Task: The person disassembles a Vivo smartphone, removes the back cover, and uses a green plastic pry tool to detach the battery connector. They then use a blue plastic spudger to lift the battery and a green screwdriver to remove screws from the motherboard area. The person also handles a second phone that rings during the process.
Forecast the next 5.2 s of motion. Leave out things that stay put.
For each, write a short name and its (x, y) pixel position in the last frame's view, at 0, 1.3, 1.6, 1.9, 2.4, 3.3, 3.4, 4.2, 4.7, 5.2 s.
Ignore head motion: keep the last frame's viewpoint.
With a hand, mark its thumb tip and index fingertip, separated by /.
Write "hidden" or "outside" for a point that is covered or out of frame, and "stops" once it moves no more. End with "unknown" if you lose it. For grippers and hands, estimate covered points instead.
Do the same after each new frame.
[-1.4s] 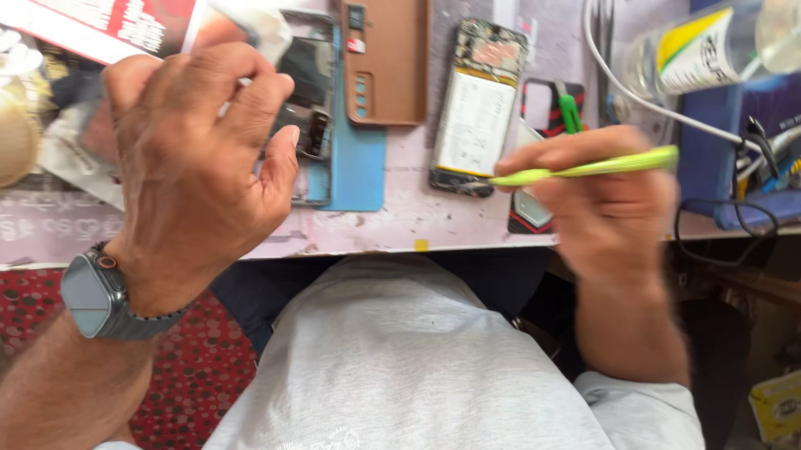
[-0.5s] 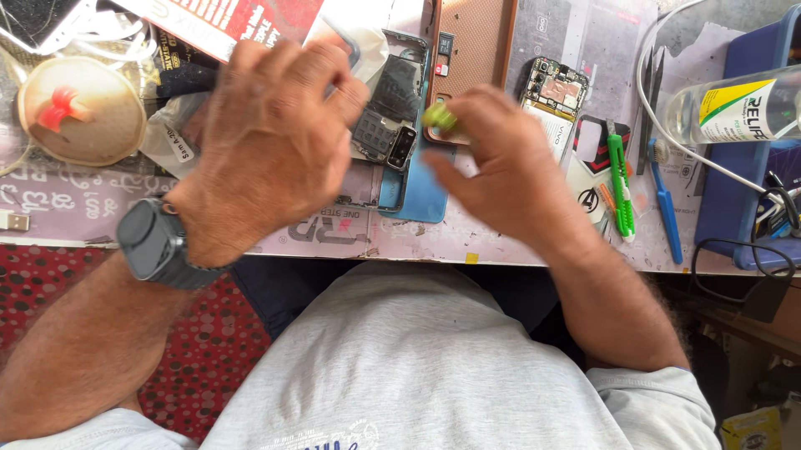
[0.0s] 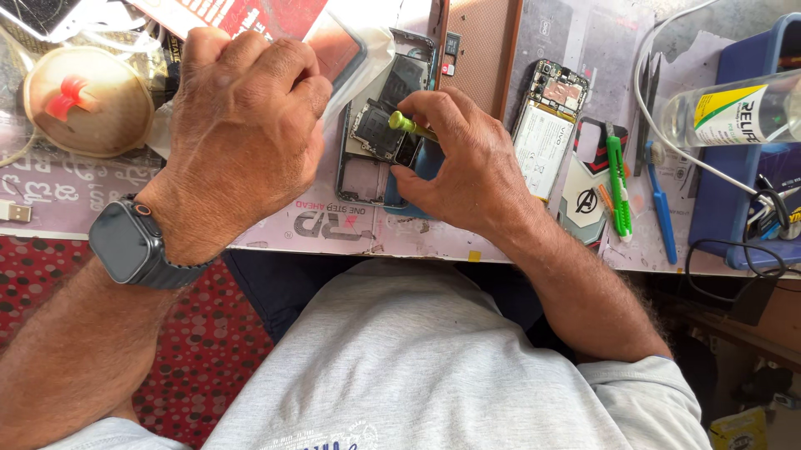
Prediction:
green precision screwdriver: (408, 125) (620, 58) (674, 53) (679, 35) outside (635, 170) (621, 175) (673, 192) stops
motherboard cover plate with black foil flap: (383, 125) (507, 32) (555, 26) (570, 11) outside hidden hidden hidden hidden (659, 22)
reddish-brown phone case in plastic bag: (332, 60) (364, 62) (367, 71) (246, 127) (320, 164) stops
red and white UNIX package: (244, 18) outside outside outside (253, 7) stops
left hand: (318, 116)/(316, 96) (350, 103)/(367, 51) (356, 103)/(376, 53) (395, 110)/(411, 77) (426, 154)/(422, 149) (255, 306)/(249, 294) (251, 319)/(244, 312) (345, 358)/(335, 344) (360, 418)/(378, 383) (501, 255)/(504, 219)
right hand: (397, 168)/(405, 108) (560, 47)/(552, 49) (611, 40)/(598, 47) (626, 26)/(613, 33) (624, 5)/(615, 20) (604, 165)/(640, 127) (589, 184)/(625, 148) (588, 339)/(606, 314) (593, 364)/(596, 331) (631, 279)/(471, 262)

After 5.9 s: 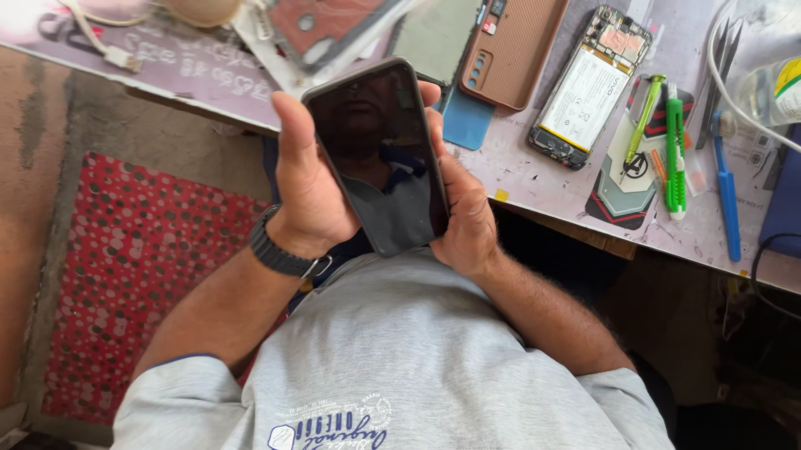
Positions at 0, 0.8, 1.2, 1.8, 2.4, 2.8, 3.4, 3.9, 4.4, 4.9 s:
working smartphone in a case: (377, 156) (370, 136) (354, 120) (341, 131) (397, 135) (389, 139) (363, 4) (363, 4) (369, 17) (386, 26)
left hand: (261, 100)/(416, 111) (250, 69)/(406, 82) (231, 55)/(383, 71) (212, 70)/(362, 71) (276, 92)/(371, 78) (324, 63)/(417, 90) outside (374, 134)/(321, 43) (385, 100)/outside (393, 128)/(353, 43)
right hand: (480, 196)/(410, 135) (441, 190)/(404, 162) (413, 181)/(402, 162) (423, 146)/(349, 165) (463, 160)/(379, 166) (484, 199)/(405, 214) (495, 257)/(448, 235) (457, 233)/(466, 206) (485, 242)/(497, 225) (587, 252)/(601, 236)

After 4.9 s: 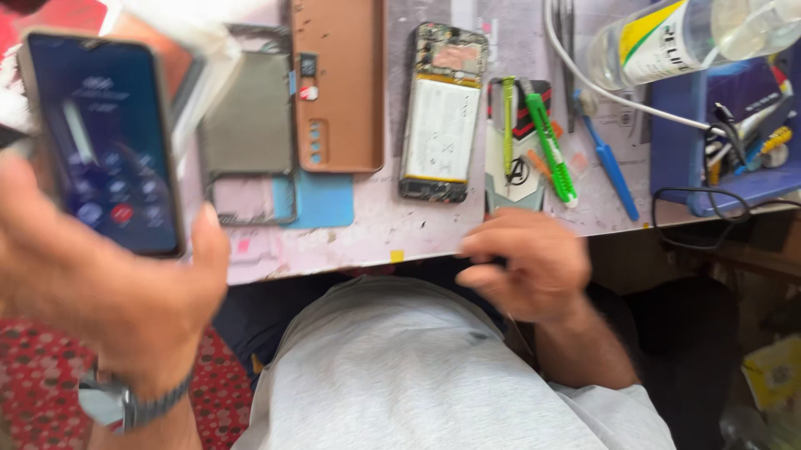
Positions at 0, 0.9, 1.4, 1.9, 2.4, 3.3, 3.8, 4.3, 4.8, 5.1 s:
green precision screwdriver: (508, 127) (527, 111) (471, 85) (405, 38) (375, 3) (385, 22) (401, 44) (400, 48) (424, 63) (438, 70)
working smartphone in a case: (103, 145) (84, 165) stops
left hand: (209, 225)/(69, 190) (361, 278)/(345, 270) (362, 289)/(343, 280) (367, 297)/(345, 292) (366, 295)/(347, 283) (369, 294)/(350, 279) (368, 287)/(352, 274) (366, 288)/(352, 274) (365, 278)/(351, 267) (335, 221)/(322, 192)
right hand: (467, 273)/(478, 243) (530, 132)/(532, 101) (489, 101)/(521, 71) (440, 35)/outside (399, 16)/outside (413, 38)/outside (431, 58)/(473, 18) (429, 63)/(473, 18) (451, 70)/(492, 24) (465, 75)/(505, 28)

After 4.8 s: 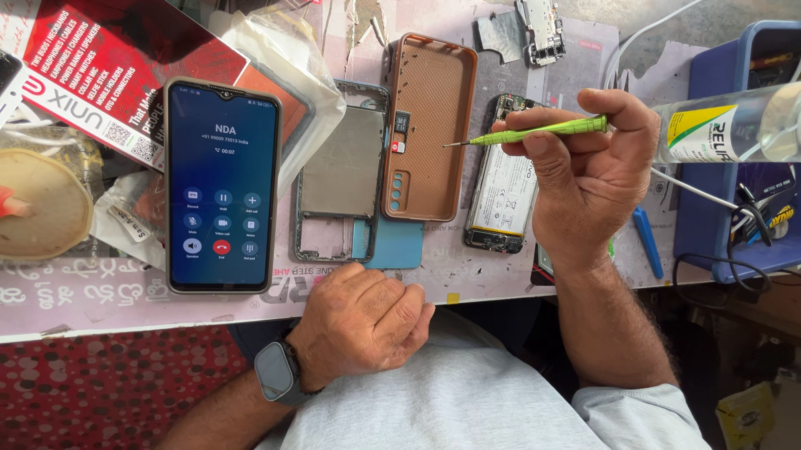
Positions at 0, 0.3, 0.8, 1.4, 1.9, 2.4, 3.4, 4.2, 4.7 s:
green precision screwdriver: (532, 132) (540, 138) (550, 148) (548, 160) (547, 166) (544, 166) (656, 163) (628, 148) (619, 147)
left hand: (427, 302)/(419, 292) (420, 252)/(420, 227) (451, 179)/(442, 152) (452, 178)/(440, 171) (450, 180)/(441, 178) (446, 183)/(441, 182) (448, 187)/(444, 174) (448, 185)/(443, 183) (449, 186)/(443, 181)
right hand: (542, 134)/(583, 101) (554, 140)/(595, 107) (564, 150)/(604, 113) (559, 166)/(604, 129) (556, 173)/(603, 135) (549, 170)/(600, 130) (668, 166)/(720, 147) (643, 147)/(691, 124) (634, 144)/(680, 121)

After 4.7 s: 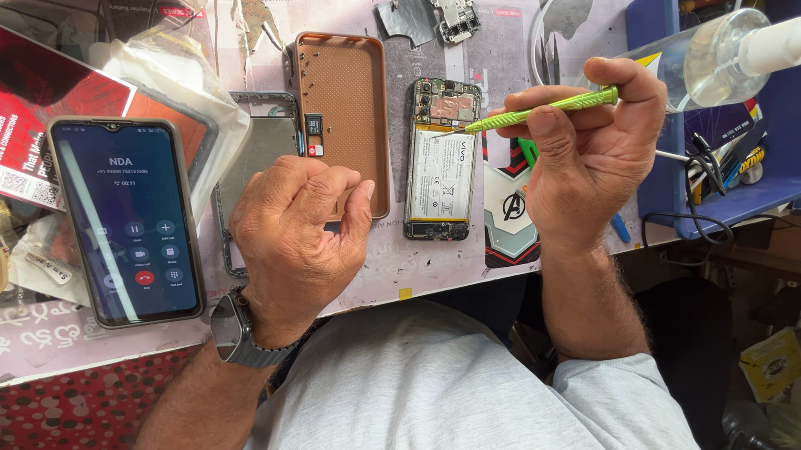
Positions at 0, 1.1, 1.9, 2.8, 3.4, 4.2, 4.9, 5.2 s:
green precision screwdriver: (536, 114) (490, 117) (512, 125) (542, 228) (528, 232) (519, 233) (498, 231) (494, 228)
left hand: (368, 185)/(354, 182) (363, 185)/(352, 188) (360, 181)/(348, 188) (433, 284)/(432, 232) (446, 292)/(437, 224) stops
right hand: (548, 109)/(591, 76) (499, 118)/(535, 79) (522, 122)/(559, 91) (547, 233)/(591, 205) (524, 238)/(565, 212) (512, 240)/(544, 210) (500, 245)/(522, 220) (500, 240)/(518, 222)

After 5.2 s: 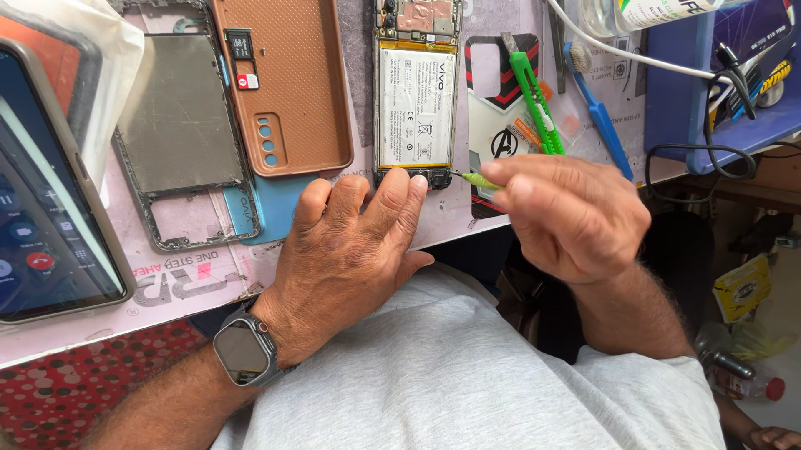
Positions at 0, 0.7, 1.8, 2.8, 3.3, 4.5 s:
green precision screwdriver: (484, 183) (478, 179) (490, 181) (485, 184) hidden (504, 184)
right hand: (492, 197)/(515, 174) (485, 201)/(495, 176) (492, 186)/(512, 159) (488, 187)/(509, 157) (483, 189)/(498, 167) (490, 178)/(509, 149)

